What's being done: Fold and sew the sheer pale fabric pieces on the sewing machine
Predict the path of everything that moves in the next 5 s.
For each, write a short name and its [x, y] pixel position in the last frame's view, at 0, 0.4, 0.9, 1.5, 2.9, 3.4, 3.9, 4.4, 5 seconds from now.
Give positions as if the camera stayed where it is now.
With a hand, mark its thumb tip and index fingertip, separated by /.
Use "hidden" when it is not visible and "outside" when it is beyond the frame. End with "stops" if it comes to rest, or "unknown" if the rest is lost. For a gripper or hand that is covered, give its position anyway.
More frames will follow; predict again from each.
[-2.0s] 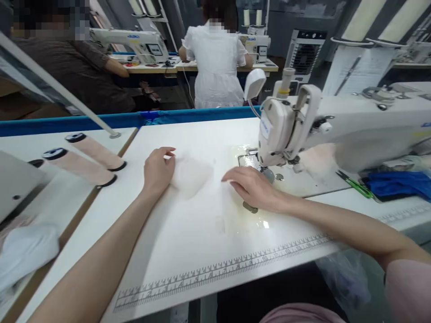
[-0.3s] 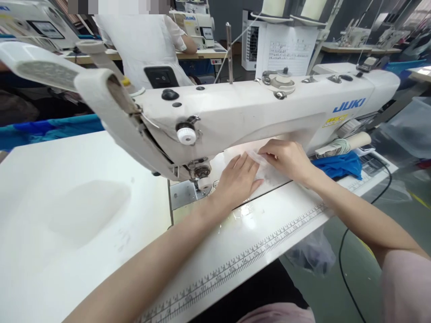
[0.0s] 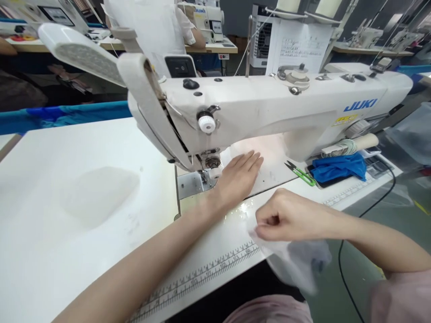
sheer pale fabric piece: [279, 251] [238, 244] [213, 252] [215, 238] [216, 235] [208, 241] [200, 265] [207, 215] [210, 210]
left hand: [256, 172]/[262, 161] [225, 233]/[224, 205] [209, 221]/[204, 217] [205, 209]/[210, 207] [200, 208]/[206, 209] [199, 210]/[204, 201] [206, 221]/[205, 232] [195, 207]/[203, 200] [207, 209]/[208, 192]
right hand: [260, 230]/[286, 228] [228, 222]/[253, 224] [208, 233]/[218, 234] [214, 208]/[214, 209] [211, 207]/[208, 206] [211, 210]/[205, 214] [207, 219]/[209, 221] [209, 191]/[209, 195] [213, 193]/[212, 189]

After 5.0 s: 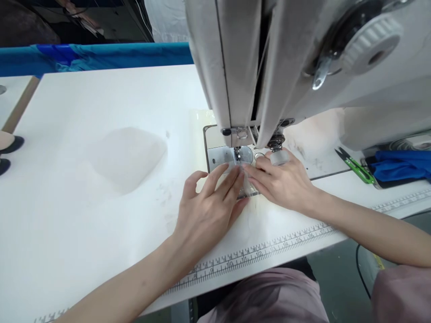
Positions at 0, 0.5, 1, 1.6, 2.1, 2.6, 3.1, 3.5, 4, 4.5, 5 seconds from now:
sheer pale fabric piece: [246, 193] [246, 188] [246, 188] [248, 189] [245, 183] [242, 175] [243, 184] [240, 178] [243, 173] stops
left hand: [245, 192]/[246, 173] [244, 190]/[249, 171] [245, 189]/[247, 170] [247, 213]/[243, 193] [221, 188]/[230, 202] [241, 183]/[229, 196] [239, 206]/[246, 198] [240, 210]/[249, 193] [236, 189]/[246, 175] [235, 180]/[245, 168] [233, 192]/[246, 178]
right hand: [252, 175]/[248, 169] [252, 172]/[252, 171] [257, 170]/[250, 170] [258, 192]/[252, 185] [261, 192]/[255, 192] [260, 169]/[248, 169] [260, 191]/[256, 197] [257, 189]/[254, 195] [256, 171]/[250, 177] [254, 168]/[248, 171] [252, 177]/[249, 182]

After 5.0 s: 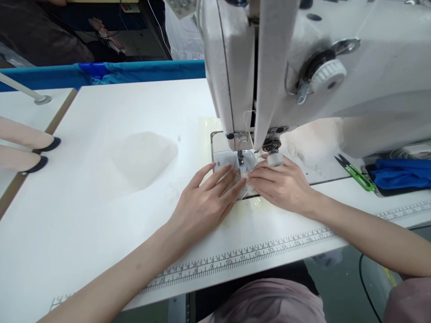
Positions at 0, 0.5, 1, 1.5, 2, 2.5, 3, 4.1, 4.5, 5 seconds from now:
sheer pale fabric piece: [244, 175] [242, 170] [242, 167] [241, 167] [241, 166] [240, 165] [239, 164] [241, 174] [246, 175] [246, 174]
left hand: [235, 193]/[247, 180] [233, 184]/[247, 173] [231, 180]/[243, 170] [230, 177]/[243, 168] [230, 176]/[241, 165] [231, 174]/[240, 163] [236, 180]/[236, 159] [231, 181]/[244, 173] [243, 191]/[246, 173] [244, 194]/[246, 172]
right hand: [252, 179]/[250, 184] [254, 173]/[248, 177] [253, 173]/[247, 174] [252, 172]/[247, 170] [251, 172]/[248, 169] [251, 171]/[249, 168] [254, 169]/[248, 167] [259, 180]/[249, 185] [267, 171]/[255, 172] [252, 176]/[252, 168]

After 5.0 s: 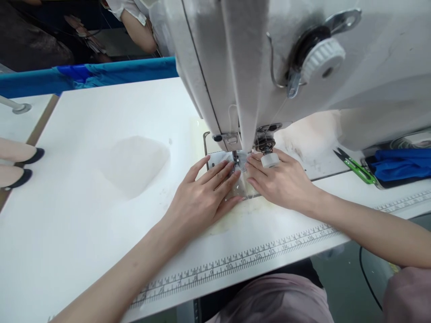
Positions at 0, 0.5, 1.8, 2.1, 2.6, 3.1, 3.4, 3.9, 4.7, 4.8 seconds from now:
sheer pale fabric piece: [242, 175] [242, 175] [238, 174] [238, 174] [238, 172] [238, 171] [237, 169] [237, 168] [235, 165] [234, 166]
left hand: [241, 196]/[242, 173] [241, 195]/[243, 173] [231, 199]/[241, 183] [231, 198]/[241, 183] [231, 191]/[242, 176] [228, 195]/[242, 181] [227, 194]/[241, 180] [235, 199]/[245, 181] [236, 193]/[237, 171] [236, 191]/[236, 169]
right hand: [249, 176]/[249, 168] [250, 175]/[248, 167] [251, 189]/[247, 192] [252, 189]/[247, 190] [253, 183]/[245, 184] [253, 187]/[246, 191] [252, 187]/[245, 189] [253, 183]/[243, 184] [258, 175]/[243, 174] [257, 174]/[243, 172]

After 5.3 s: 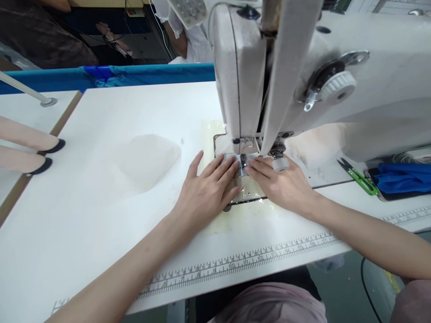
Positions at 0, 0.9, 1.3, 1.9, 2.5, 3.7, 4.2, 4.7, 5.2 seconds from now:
sheer pale fabric piece: [241, 167] [241, 179] [245, 187] [240, 193] [237, 200] [237, 206] [237, 208] [236, 212] [238, 213]
left hand: [240, 186]/[241, 163] [243, 211]/[263, 200] [234, 194]/[229, 190] [226, 199]/[244, 188] [243, 199]/[236, 199] [238, 194]/[245, 192] [239, 195]/[237, 196] [243, 201]/[242, 197] [241, 202]/[245, 206]
right hand: [264, 175]/[249, 169] [272, 170]/[261, 172] [256, 182]/[258, 174] [244, 212]/[248, 192] [246, 198]/[249, 198] [249, 198]/[246, 190] [248, 199]/[245, 194] [253, 203]/[248, 205] [253, 203]/[253, 210]

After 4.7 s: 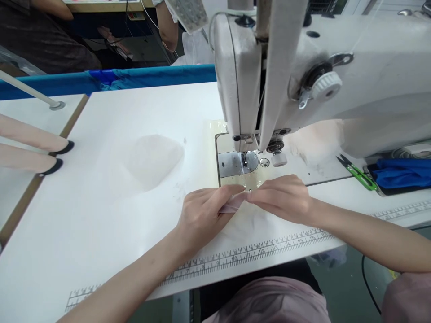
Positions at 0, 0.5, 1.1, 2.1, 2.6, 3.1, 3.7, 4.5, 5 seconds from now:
sheer pale fabric piece: [237, 206] [239, 208] [242, 189] [247, 184] [247, 180] [247, 181] [245, 182] [246, 179] [242, 174]
left hand: [244, 195]/[243, 192] [243, 197]/[246, 201] [247, 199]/[254, 189] [245, 187]/[251, 172] [248, 188]/[250, 170] [247, 187]/[250, 169] [225, 185]/[235, 193] [245, 190]/[245, 188] [241, 193]/[252, 183]
right hand: [254, 197]/[249, 200] [254, 198]/[253, 205] [252, 173]/[250, 179] [264, 175]/[254, 173] [263, 175]/[255, 173] [264, 173]/[255, 168] [258, 182]/[251, 181] [258, 177]/[253, 180] [259, 176]/[253, 180]

